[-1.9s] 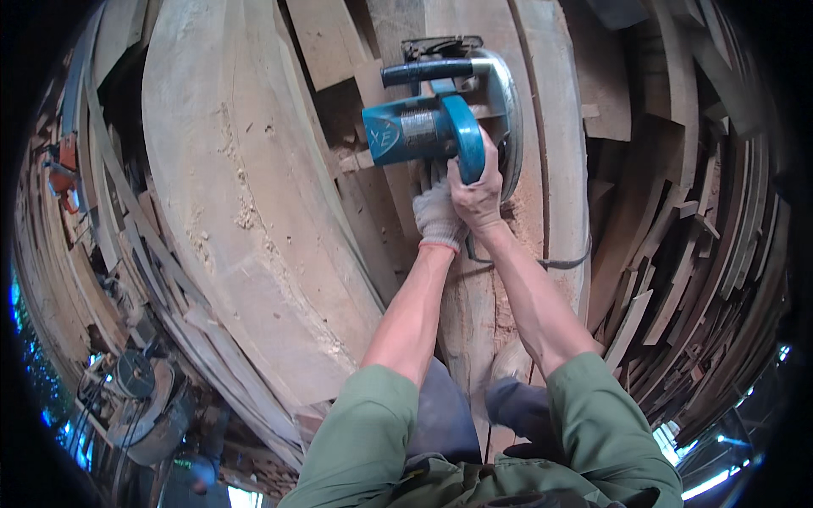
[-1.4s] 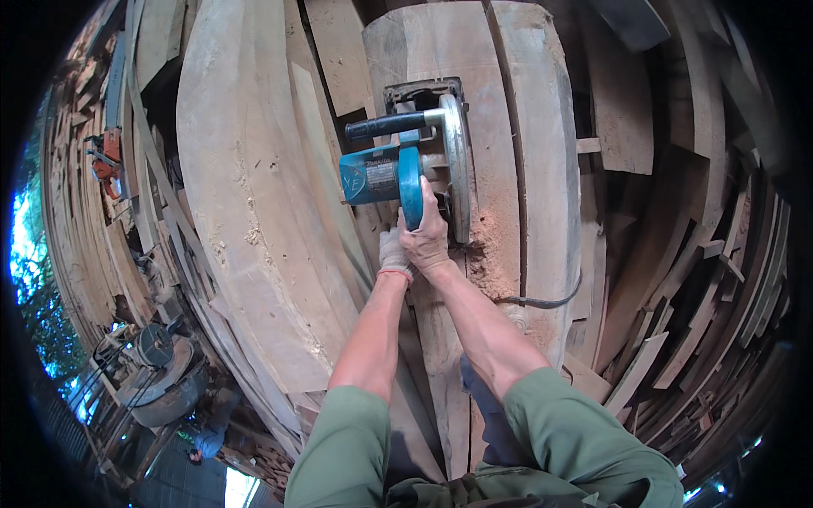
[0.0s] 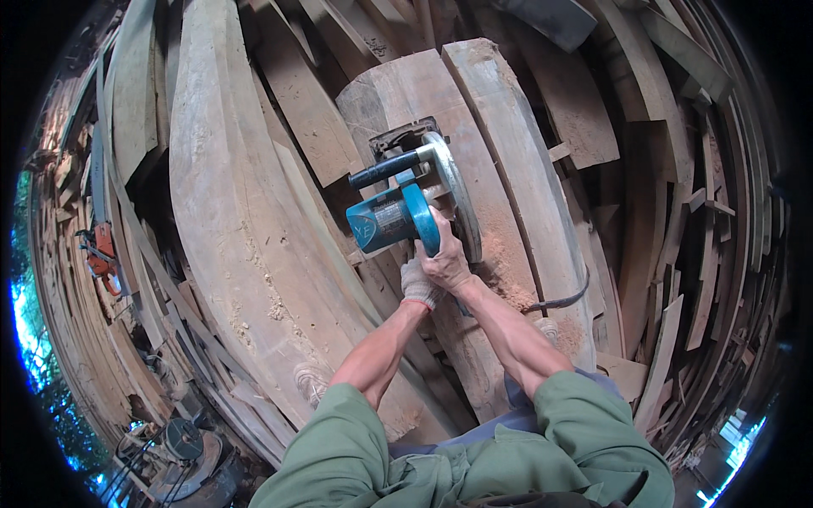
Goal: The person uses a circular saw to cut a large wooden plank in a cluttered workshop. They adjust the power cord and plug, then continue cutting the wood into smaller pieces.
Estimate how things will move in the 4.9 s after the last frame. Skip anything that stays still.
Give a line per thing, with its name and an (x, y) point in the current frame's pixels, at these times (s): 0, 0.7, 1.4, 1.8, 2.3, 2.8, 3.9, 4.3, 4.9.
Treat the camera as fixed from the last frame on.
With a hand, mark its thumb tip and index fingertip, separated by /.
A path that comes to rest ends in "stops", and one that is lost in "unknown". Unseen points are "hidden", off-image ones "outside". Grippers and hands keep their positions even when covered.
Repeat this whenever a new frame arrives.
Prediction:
teal corded circular saw: (414, 199) (411, 192) (408, 185) (407, 180) (404, 177) (402, 171) (396, 159) (394, 154) (392, 147)
left hand: (442, 260)/(433, 254) (439, 255)/(430, 246) (439, 249)/(427, 238) (436, 243)/(427, 237) (436, 241)/(424, 230) (435, 239)/(424, 228) (431, 226)/(418, 216) (429, 220)/(416, 209) (426, 216)/(411, 201)
right hand: (419, 242)/(431, 207) (416, 234)/(430, 196) (413, 226)/(426, 190) (411, 222)/(424, 183) (409, 217)/(422, 178) (406, 210)/(419, 171) (401, 195)/(413, 156) (399, 190)/(411, 150) (395, 181)/(407, 143)

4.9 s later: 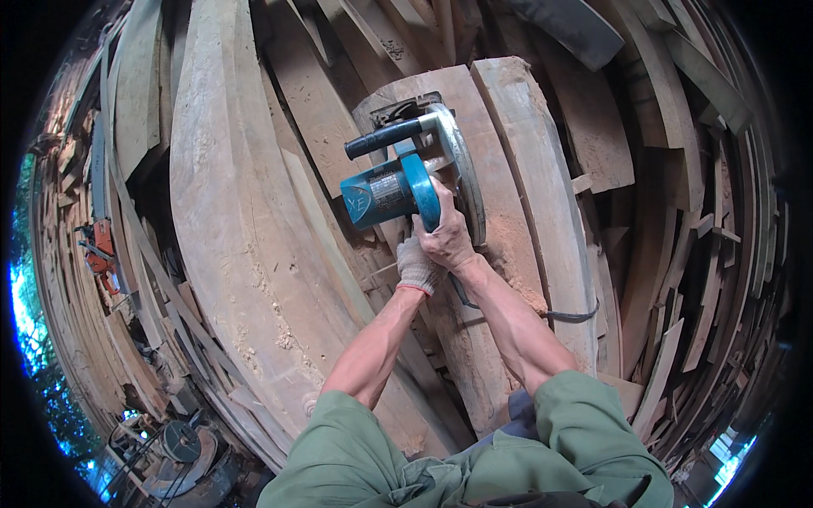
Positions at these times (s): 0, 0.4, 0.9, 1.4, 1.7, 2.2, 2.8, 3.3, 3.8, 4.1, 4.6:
teal corded circular saw: (413, 173) (412, 167) (408, 159) (409, 152) (415, 154) (408, 152) (405, 145) (403, 140) (400, 134) (398, 128) (395, 122)
left hand: (443, 244)/(428, 227) (444, 240)/(429, 225) (443, 233)/(428, 218) (442, 225)/(428, 205) (448, 221)/(434, 207) (439, 224)/(424, 208) (436, 214)/(421, 199) (438, 207)/(419, 191) (436, 198)/(419, 182) (436, 190)/(420, 171) (437, 189)/(418, 168)
right hand: (417, 215)/(433, 176) (415, 209)/(431, 169) (412, 201)/(427, 161) (412, 194)/(427, 154) (417, 191)/(431, 154) (409, 191)/(424, 151) (405, 183)/(420, 142) (404, 176)/(417, 135) (401, 167)/(415, 125) (399, 162)/(413, 120) (398, 154)/(410, 112)

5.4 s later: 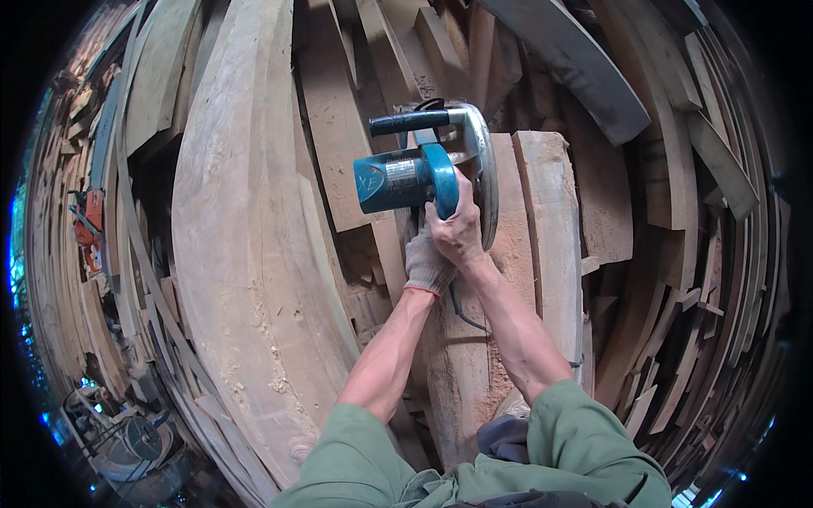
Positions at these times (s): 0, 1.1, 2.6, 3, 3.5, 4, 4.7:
teal corded circular saw: (429, 168) (428, 151) (438, 152) (438, 150) (438, 151) (468, 311) (542, 372)
left hand: (456, 239)/(443, 213) (453, 216)/(438, 196) (267, 327)/(242, 312) (265, 327)/(239, 311) (265, 325)/(237, 310) (271, 323)/(241, 307) (267, 312)/(238, 297)
right hand: (431, 205)/(452, 163) (428, 180)/(449, 140) (435, 179)/(451, 171) (431, 180)/(452, 174) (427, 192)/(446, 185) (465, 348)/(493, 328) (535, 358)/(570, 332)

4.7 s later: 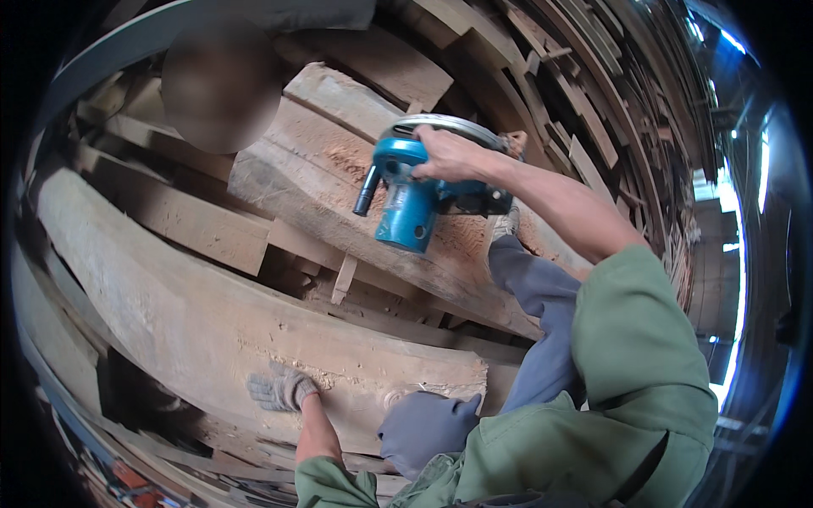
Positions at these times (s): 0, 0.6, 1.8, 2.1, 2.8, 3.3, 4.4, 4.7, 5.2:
teal corded circular saw: (432, 178) (413, 178) (603, 183) (640, 209) (633, 255) (622, 271) (500, 87) (491, 71) (542, 103)
left hand: (271, 363)/(248, 378) (266, 385)/(255, 389) outside outside (539, 10)/(497, 10) (508, 9)/outside (437, 43)/(437, 45) (450, 41)/(452, 44) (523, 32)/(528, 25)
right hand: (415, 175)/(420, 143) (387, 190)/(377, 158) (609, 189)/(609, 192) (648, 213)/(647, 215) (642, 264)/(640, 268) (632, 278)/(627, 285) (506, 87)/(506, 100) (495, 70)/(496, 83) (546, 102)/(547, 111)

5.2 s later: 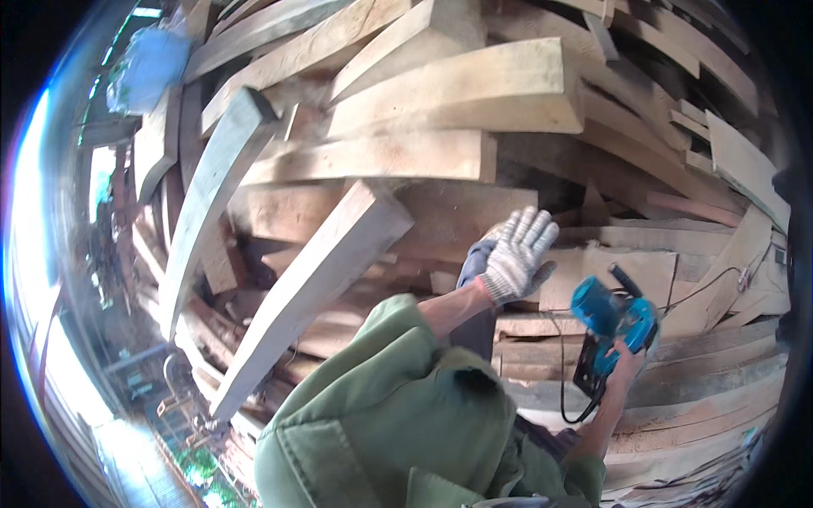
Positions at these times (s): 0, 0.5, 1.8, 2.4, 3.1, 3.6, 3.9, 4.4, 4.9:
teal corded circular saw: (616, 325) (601, 338) (624, 221) (643, 236) (668, 277) (640, 288) (640, 292) (640, 287) (638, 267)
left hand: (545, 264)/(548, 226) (466, 280)/(461, 275) (557, 89)/(544, 55) (521, 65)/(512, 50) (410, 88)/(398, 78) (398, 81)/(379, 68) (397, 83)/(376, 68) (388, 93)/(369, 83) (435, 104)/(425, 97)
right hand: (616, 336)/(626, 330) (609, 348)/(626, 343) (645, 222)/(655, 222) (653, 236)/(654, 235) (668, 271)/(670, 273) (627, 285)/(630, 285) (626, 284)/(628, 287) (623, 285)/(624, 292) (624, 259)/(630, 258)

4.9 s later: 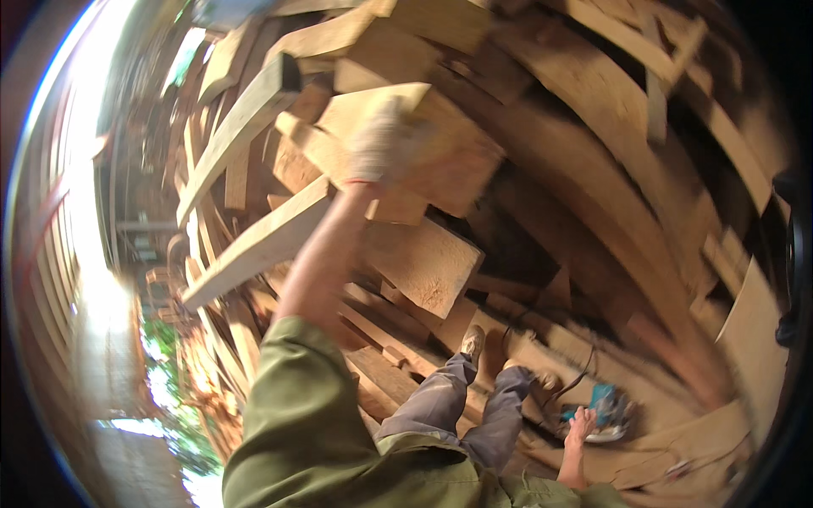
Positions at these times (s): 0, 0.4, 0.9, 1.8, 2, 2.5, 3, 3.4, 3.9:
left hand: (405, 129)/(395, 114) (455, 124)/(422, 102) (456, 119)/(429, 100) (456, 89)/(426, 71) (447, 90)/(421, 73) (414, 115)/(391, 103) (503, 311)/(509, 282) (537, 375)/(551, 350) (622, 384)/(633, 365)
right hand: (580, 407)/(590, 406) (629, 355)/(645, 349) (593, 446)/(606, 441) (450, 478)/(459, 478) (452, 481)/(460, 480) (488, 476)/(493, 475) (498, 498)/(503, 496) (496, 505)/(499, 502) outside

